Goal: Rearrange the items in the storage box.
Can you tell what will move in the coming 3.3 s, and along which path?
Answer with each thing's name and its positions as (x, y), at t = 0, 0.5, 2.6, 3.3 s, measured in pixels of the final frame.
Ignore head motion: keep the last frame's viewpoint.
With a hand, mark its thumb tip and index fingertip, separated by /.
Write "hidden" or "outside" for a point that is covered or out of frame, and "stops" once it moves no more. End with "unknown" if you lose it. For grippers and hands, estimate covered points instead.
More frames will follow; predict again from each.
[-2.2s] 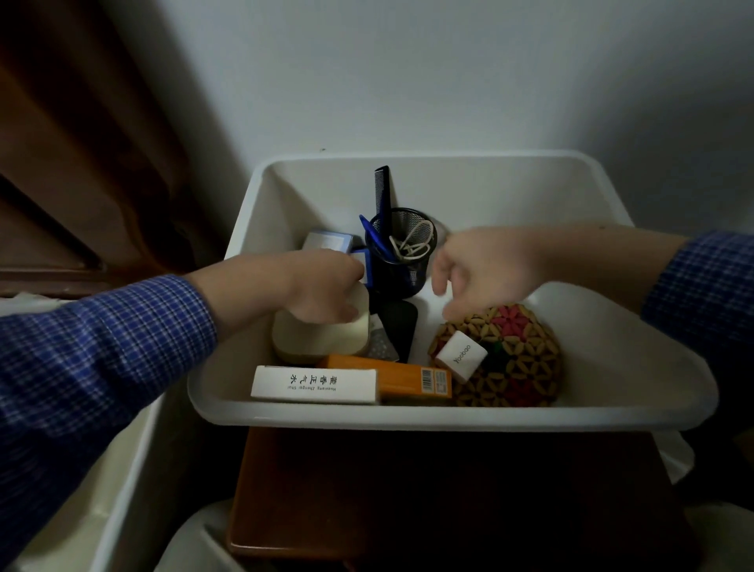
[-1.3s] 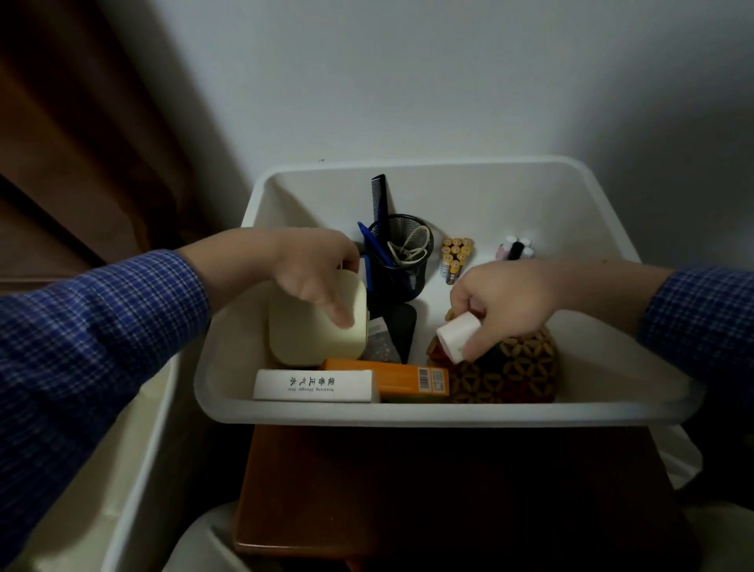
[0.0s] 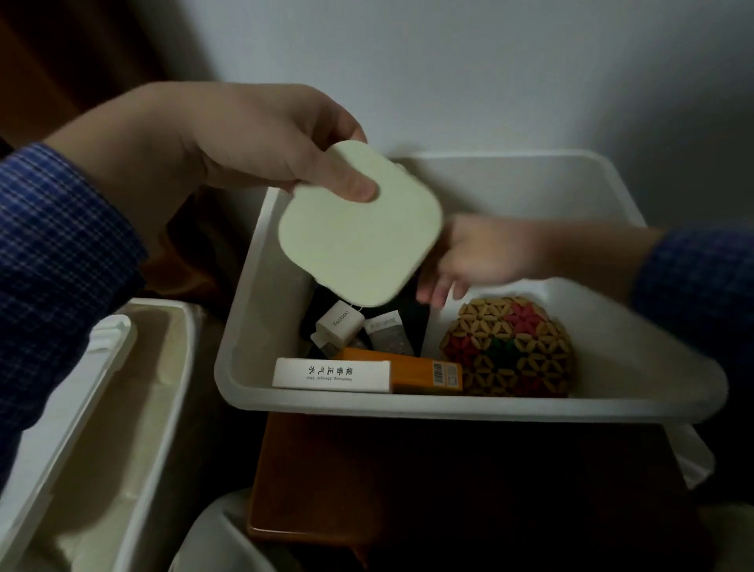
cream rounded square case: (359, 224) (529, 345) (535, 333) hidden
white medicine box: (332, 375) (332, 375) (497, 239) (544, 353)
left hand: (367, 194)/(368, 193) (452, 294)/(425, 296) (408, 216)/(414, 206) (373, 334)/(338, 314)
right hand: (434, 275)/(409, 284) (540, 331)/(517, 313) (549, 255)/(498, 216) (499, 301)/(473, 273)

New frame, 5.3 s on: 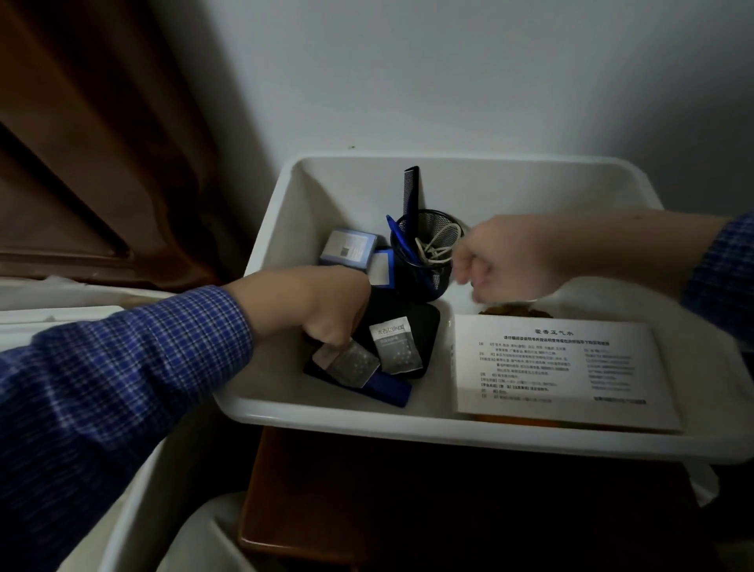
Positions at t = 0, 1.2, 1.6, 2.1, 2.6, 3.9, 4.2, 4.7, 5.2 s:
small clear packet with white label: (396, 346) (552, 302) (550, 301) (544, 297) (563, 307) stops
small clear packet with white label: (346, 362) (502, 314) stops
blue stapler: (363, 382) (363, 382) (363, 382) (368, 382) (350, 369) (537, 302) (551, 270) (500, 276) (491, 299)
left hand: (345, 339)/(337, 336) (505, 303)/(504, 311) (350, 359)/(356, 351) (351, 371)/(358, 348) (331, 370)/(334, 341) (442, 293)/(407, 305) (423, 313)/(393, 321) (411, 316)/(377, 325) (412, 320)/(378, 328)
right hand: (481, 291)/(464, 285) (574, 283)/(554, 284) (559, 289)/(543, 295) (559, 285)/(535, 278) (553, 242)/(518, 250) (555, 304)/(559, 299) (562, 275)/(579, 264) (517, 268)/(519, 262) (511, 299)/(522, 287)

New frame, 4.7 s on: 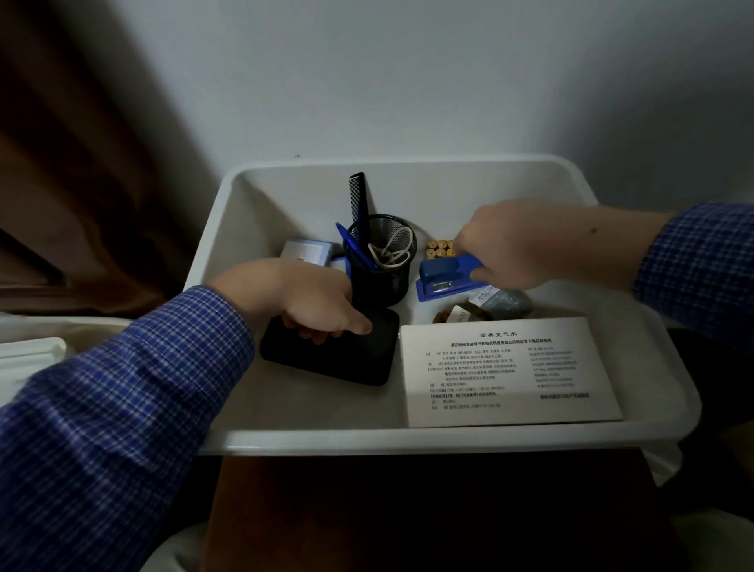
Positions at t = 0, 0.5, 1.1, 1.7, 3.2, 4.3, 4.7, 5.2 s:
blue stapler: (455, 276) (448, 300) (423, 302) (417, 301) (391, 312) (387, 325) (384, 334) (384, 334)
black zip case with red trim: (331, 343) (331, 343) (331, 343) (322, 353) (261, 241) (123, 143) (205, 178) (340, 203)
cream remote control: hidden hidden hidden hidden (307, 362) (287, 357) (373, 153) (324, 190)
left hand: (368, 324)/(333, 335) (369, 328)/(336, 339) (347, 322)/(305, 323) (337, 348)/(329, 306) (256, 264)/(286, 241) (164, 146)/(195, 138) (243, 139)/(271, 143) (333, 153)/(358, 172)
right hand: (469, 268)/(472, 261) (466, 298)/(476, 286) (438, 298)/(447, 294) (428, 300)/(440, 296) (407, 306)/(402, 299) (322, 359)/(326, 351) (373, 174)/(414, 148) (431, 279)/(447, 245)

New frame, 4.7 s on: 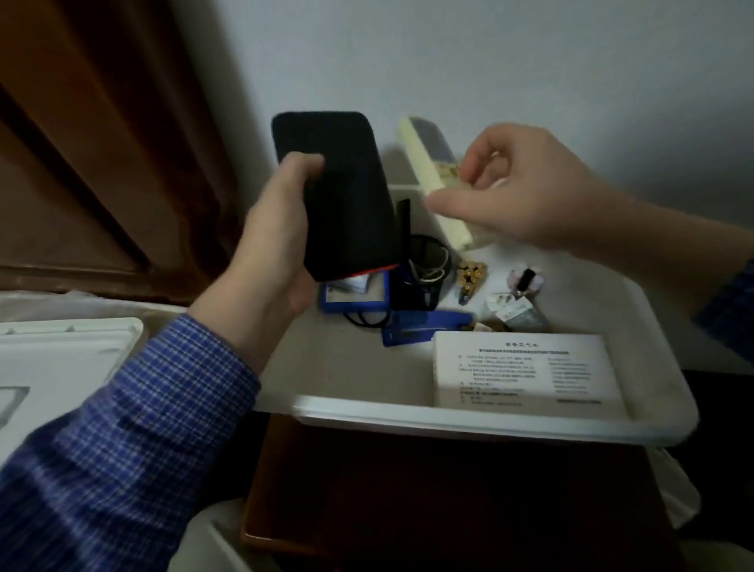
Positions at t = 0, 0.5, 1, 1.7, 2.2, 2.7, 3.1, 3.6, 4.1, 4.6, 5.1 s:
orange and green box: hidden hidden (517, 402) (517, 402) (517, 402) (529, 393) (531, 386) (437, 317) (370, 392) (361, 378) (361, 378)
white medicine box: (525, 374) (525, 374) (544, 359) (343, 316) (368, 384) (420, 389) stops
blue stapler: (426, 327) (426, 327) (426, 327) (426, 327) (426, 327) (426, 327) (426, 327) (426, 327) (426, 327) (426, 327) (410, 317)
black zip case with red trim: (337, 195) (397, 216) (375, 208) (259, 136) (348, 210) (364, 236) (358, 235) (345, 213) (355, 220) (366, 231) (358, 220)
cream remote control: (436, 184) (384, 209) (352, 210) (222, 141) (321, 214) (342, 233) (338, 230) (317, 216) (330, 221) (347, 229) (334, 221)
left hand: (329, 166)/(344, 169) (392, 180)/(408, 197) (351, 166)/(383, 180) (215, 92)/(262, 104) (328, 174)/(360, 190) (356, 197)/(371, 208) (352, 195)/(366, 206) (324, 175)/(351, 192) (341, 184)/(366, 196) (361, 198)/(378, 208) (346, 188)/(370, 200)
right hand: (428, 199)/(461, 181) (467, 288)/(480, 262) (541, 340)/(536, 330) (378, 304)/(367, 309) (363, 372)/(387, 372) (502, 397)/(465, 354) (482, 382)/(457, 361) (413, 281)/(402, 281) (326, 378)/(335, 376) (506, 271)/(505, 270) (439, 310)/(439, 310)

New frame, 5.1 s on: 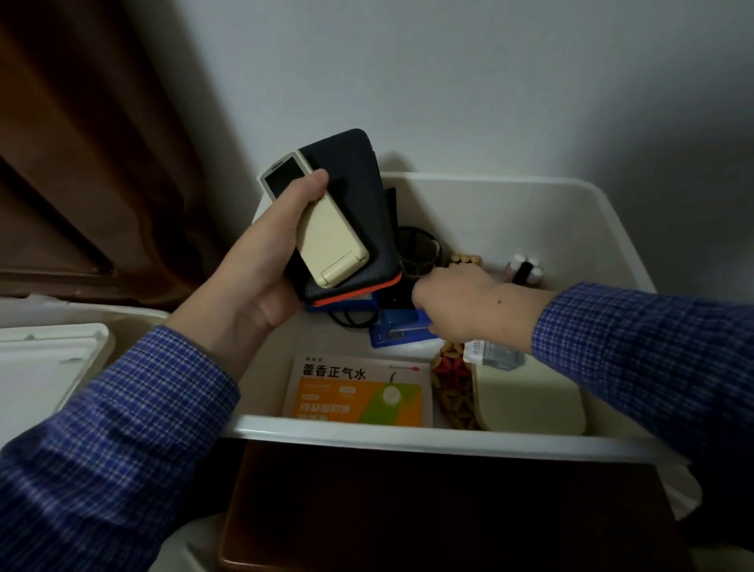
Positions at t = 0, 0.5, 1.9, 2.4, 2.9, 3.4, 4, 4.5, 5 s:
small clear packet with white label: (528, 318) (528, 318) (528, 318) (528, 318) (528, 318) hidden hidden hidden (546, 362)
small clear packet with white label: (494, 354) (494, 354) (494, 354) (494, 354) (494, 354) (495, 349) (530, 324) (545, 362) (559, 396)
blue stapler: (404, 327) (345, 328) (361, 365) stops
black zip case with red trim: (343, 217) (319, 199) (348, 224) (430, 292) (435, 252) (427, 255) (418, 246) (425, 259) (434, 281)
cream remote control: (315, 219) (301, 206) (329, 225) (403, 281) (397, 255) (394, 256) (386, 246) (397, 257) (400, 274)
left hand: (329, 181)/(356, 194) (313, 167)/(336, 181) (347, 190)/(370, 202) (440, 260)/(431, 274) (427, 226)/(439, 243) (421, 226)/(431, 236) (413, 215)/(422, 222) (426, 229)/(431, 241) (431, 248)/(428, 257)
right hand: (435, 312)/(436, 313) (391, 332)/(382, 318) (433, 326)/(403, 320) (490, 270)/(478, 270) (501, 255)/(488, 260) (470, 340)/(478, 322) (525, 310)/(542, 308) (531, 359)/(519, 334) (534, 395)/(520, 340)

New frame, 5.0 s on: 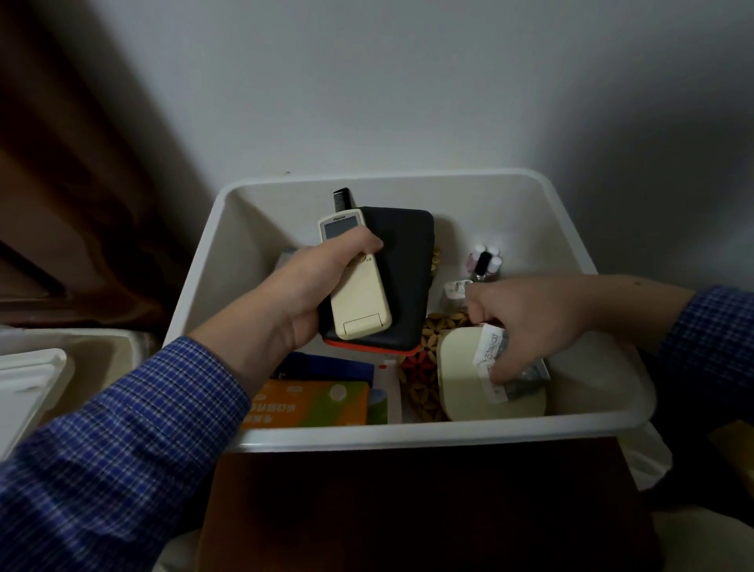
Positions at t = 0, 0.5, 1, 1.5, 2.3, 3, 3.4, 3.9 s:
cream rounded square case: (490, 375) (555, 283) (537, 228) (512, 309) (504, 373) stops
small clear packet with white label: (504, 349) (598, 242) (580, 190) (536, 276) (504, 330) (504, 313) (500, 303) (404, 294)
small clear packet with white label: (515, 381) (601, 297) (569, 242) (550, 316) (534, 352) (533, 341) (522, 326) (374, 290)
black zip case with red trim: (382, 280) (409, 306) (474, 379) (433, 386) stops
cream remote control: (355, 275) (373, 292) (439, 342) (382, 317) (386, 335) (400, 346) (365, 302) (313, 301)
left hand: (382, 247)/(382, 255) (410, 275)/(404, 265) (475, 352)/(482, 330) (415, 340)/(415, 328) (432, 355)/(422, 344) (456, 357)/(450, 358) (434, 296)/(428, 304) (373, 302)/(366, 291)
right hand: (492, 382)/(478, 330) (569, 291)/(524, 261) (553, 226)/(524, 214) (523, 316)/(507, 293) (510, 351)/(484, 331) (505, 340)/(479, 314) (503, 324)/(495, 308) (358, 280)/(371, 291)

